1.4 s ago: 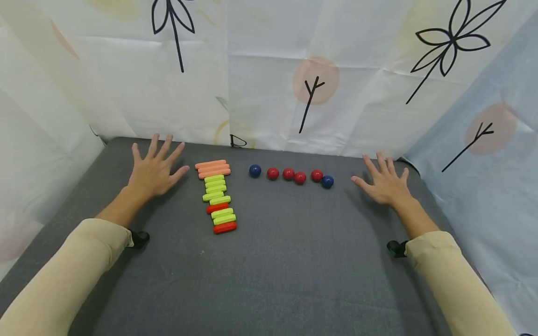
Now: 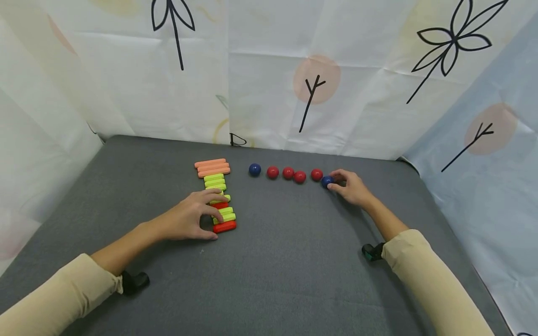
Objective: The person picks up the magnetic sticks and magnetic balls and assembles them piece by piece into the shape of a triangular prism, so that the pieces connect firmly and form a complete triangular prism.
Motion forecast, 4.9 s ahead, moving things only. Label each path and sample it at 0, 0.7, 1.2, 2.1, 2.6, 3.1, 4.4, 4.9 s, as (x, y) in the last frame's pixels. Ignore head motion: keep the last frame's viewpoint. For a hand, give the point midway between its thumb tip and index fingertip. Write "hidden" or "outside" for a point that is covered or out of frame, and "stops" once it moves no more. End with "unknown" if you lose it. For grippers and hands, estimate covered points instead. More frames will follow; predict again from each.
blue magnetic ball: (328, 181) (324, 200) (308, 210) (300, 213) (300, 213) (300, 213) (300, 214) (302, 217)
red magnetic stick: (225, 226) (238, 220) (270, 209) (283, 211) (283, 211) (283, 211) (283, 211) (288, 207)
blue magnetic ball: (255, 170) (255, 170) (255, 170) (255, 170) (255, 170) (255, 185) (267, 207) (274, 197)
left hand: (217, 233) (231, 221) (265, 210) (271, 189) (257, 164) (257, 183) (262, 204) (227, 217)
right hand: (328, 181) (326, 200) (308, 211) (298, 214) stops

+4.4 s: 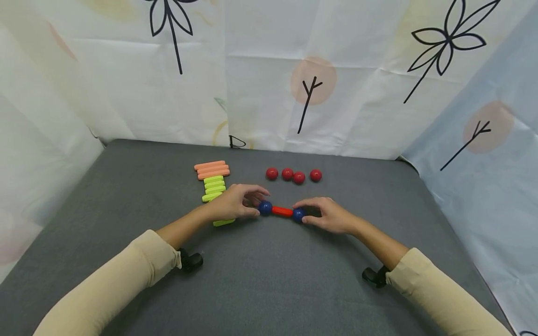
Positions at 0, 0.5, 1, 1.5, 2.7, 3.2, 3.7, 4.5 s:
blue magnetic ball: (266, 208) (273, 198) (278, 194) stops
yellow-green magnetic stick: (224, 222) (224, 222) (230, 223) (261, 226) (282, 219) stops
yellow-green magnetic stick: (220, 214) (220, 214) (220, 214) (220, 214) (220, 214) (220, 214) (225, 218) (271, 205)
left hand: (261, 205) (227, 218) (230, 223) (260, 221) (240, 204) (221, 215) (227, 216) (272, 199)

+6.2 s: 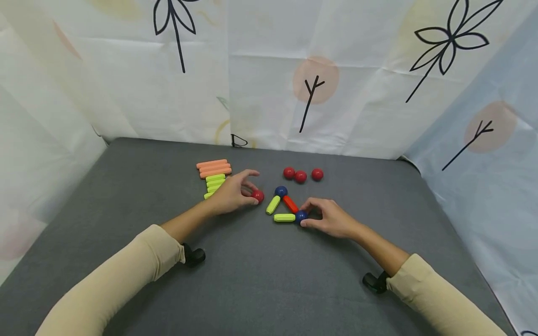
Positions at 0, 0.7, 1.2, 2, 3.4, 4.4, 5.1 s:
red magnetic ball: (257, 196) (266, 218) stops
red magnetic stick: (218, 205) (218, 205) (218, 205) (218, 205) (220, 208) (279, 181) (283, 181)
left hand: (257, 189) (267, 213) (268, 211) (268, 209) (218, 206) (279, 179) (272, 180)
right hand: (299, 220) (299, 219) (288, 192) (279, 191) (302, 215) stops

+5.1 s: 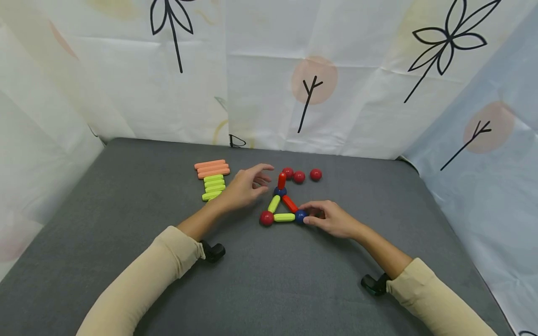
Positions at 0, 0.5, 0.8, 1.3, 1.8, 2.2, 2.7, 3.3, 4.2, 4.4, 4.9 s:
yellow-green magnetic stick: (218, 200) (219, 200) (222, 202) (245, 204) (269, 207) stops
red magnetic ball: (315, 175) (315, 175) (315, 175) (315, 175) (315, 175) (315, 175) (315, 175) (315, 175) (285, 171) stops
left hand: (270, 180) (222, 198) (222, 203) (244, 199) (267, 202) (269, 209) (267, 218) stops
right hand: (300, 216) (301, 217) (300, 216) (300, 217) (301, 216) (301, 216) (304, 204) (314, 173) (284, 167) (292, 162) (299, 179)

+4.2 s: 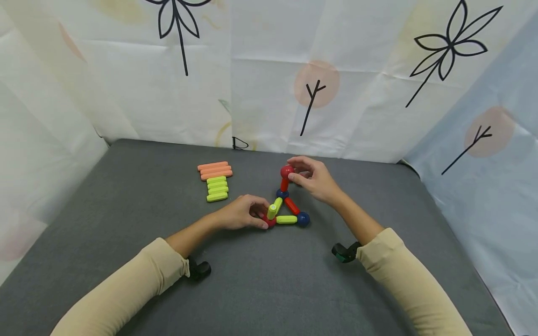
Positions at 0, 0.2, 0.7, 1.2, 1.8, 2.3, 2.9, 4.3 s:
red magnetic ball: (301, 179) (301, 179) (301, 180) (302, 185) (276, 200) stops
left hand: (269, 220) (269, 221) (269, 222) (268, 222) (269, 222) (270, 220) (270, 220) (207, 173)
right hand: (287, 169) (295, 164) (302, 181) (303, 185) (277, 202) (273, 204) (299, 214) (302, 219)

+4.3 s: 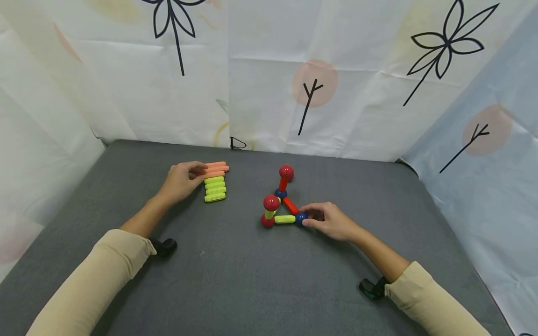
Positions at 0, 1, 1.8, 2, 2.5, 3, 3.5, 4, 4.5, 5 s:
long peach magnetic stick: (211, 175) (241, 174) (279, 188) (279, 189) (279, 189) (279, 189) (279, 189) (279, 189) hidden hidden
yellow-green magnetic stick: (215, 197) (215, 197) (215, 197) (215, 197) (215, 197) (215, 197) (224, 200) (264, 183) (278, 186) (278, 187)
left hand: (204, 174) (234, 174) (271, 194) (272, 195) (260, 192) (215, 192) (224, 198) (259, 174) (274, 176) (263, 197)

